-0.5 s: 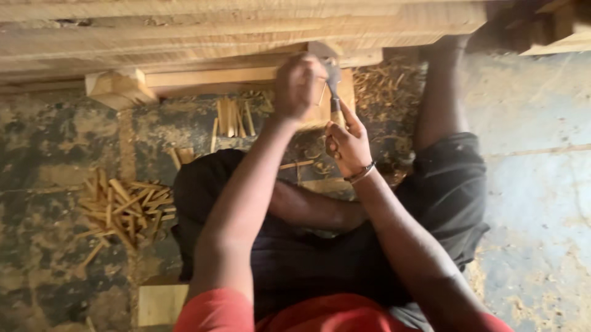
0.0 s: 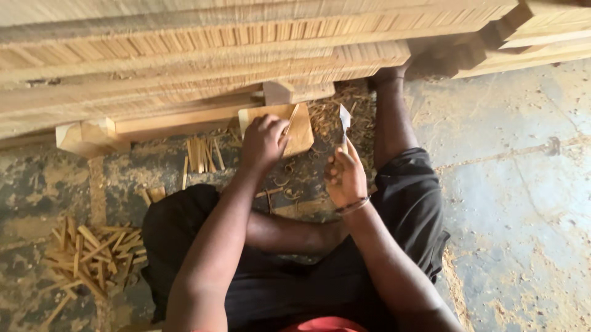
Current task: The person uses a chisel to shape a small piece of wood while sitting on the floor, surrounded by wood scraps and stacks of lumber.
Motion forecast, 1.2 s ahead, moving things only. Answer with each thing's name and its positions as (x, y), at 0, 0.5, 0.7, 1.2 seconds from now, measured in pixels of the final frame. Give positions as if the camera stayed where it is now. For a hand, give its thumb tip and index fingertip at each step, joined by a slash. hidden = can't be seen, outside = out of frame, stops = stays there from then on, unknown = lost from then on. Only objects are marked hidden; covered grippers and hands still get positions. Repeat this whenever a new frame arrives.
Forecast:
wide chisel with wooden handle: (344, 141) (318, 147) (312, 149) (310, 151)
right hand: (338, 155)/(340, 135) (314, 165)/(319, 145) (310, 167)/(314, 147) (306, 169)/(311, 148)

